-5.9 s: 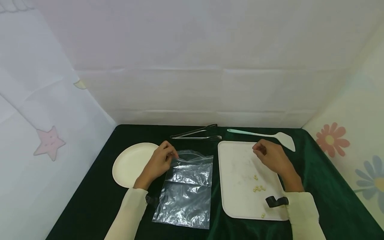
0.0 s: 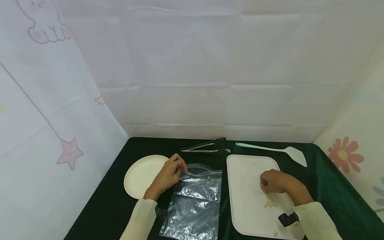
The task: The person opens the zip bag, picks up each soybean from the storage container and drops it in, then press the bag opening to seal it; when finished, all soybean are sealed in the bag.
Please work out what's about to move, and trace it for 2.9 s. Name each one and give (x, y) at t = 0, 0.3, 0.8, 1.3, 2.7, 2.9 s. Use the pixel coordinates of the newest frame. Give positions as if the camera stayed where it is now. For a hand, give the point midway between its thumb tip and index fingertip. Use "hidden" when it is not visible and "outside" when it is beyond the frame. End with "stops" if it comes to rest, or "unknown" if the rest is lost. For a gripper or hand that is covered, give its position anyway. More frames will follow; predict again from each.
small yellow soybean: hidden hidden (262, 191) (257, 186) (205, 166) (207, 165)
right hand: (259, 189) (258, 190) (258, 190) (252, 185) (202, 167) (203, 166)

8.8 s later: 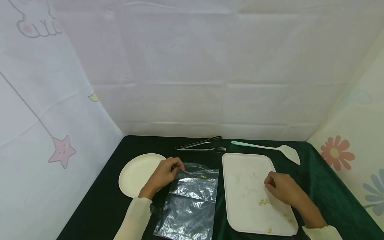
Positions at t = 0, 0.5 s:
small yellow soybean: (265, 184) (251, 167)
right hand: (262, 185) (247, 168)

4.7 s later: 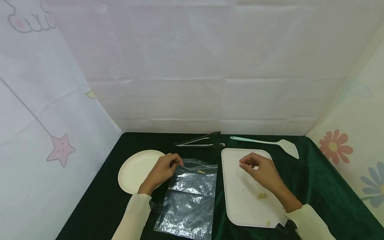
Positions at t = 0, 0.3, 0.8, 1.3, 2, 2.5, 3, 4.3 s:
small yellow soybean: (240, 163) (222, 159) (205, 159) (197, 171) stops
small yellow soybean: hidden hidden hidden hidden hidden (261, 194) (261, 193) (216, 152)
right hand: (236, 164) (218, 160) (200, 159) (207, 157) (246, 180) (257, 194) (257, 192) (213, 153)

